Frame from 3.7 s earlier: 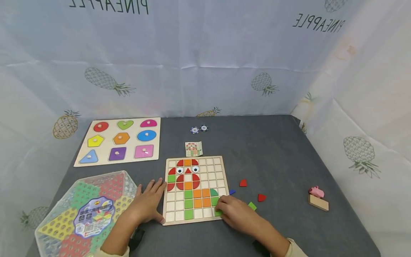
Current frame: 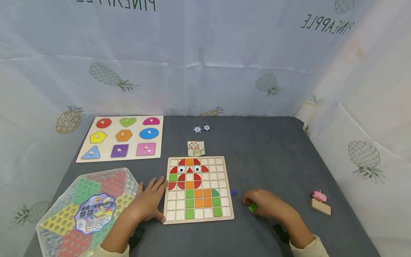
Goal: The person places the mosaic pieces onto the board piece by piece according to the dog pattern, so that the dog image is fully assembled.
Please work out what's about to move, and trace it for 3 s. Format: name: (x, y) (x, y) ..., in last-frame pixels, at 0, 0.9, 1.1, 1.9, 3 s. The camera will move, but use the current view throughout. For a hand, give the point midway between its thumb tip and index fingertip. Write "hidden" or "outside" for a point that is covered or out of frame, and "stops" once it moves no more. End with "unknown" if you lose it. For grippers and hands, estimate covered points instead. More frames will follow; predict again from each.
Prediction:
green square mosaic tile: (252, 208) (207, 175) stops
right hand: (250, 213) (206, 175) (204, 175) (217, 181) (246, 195)

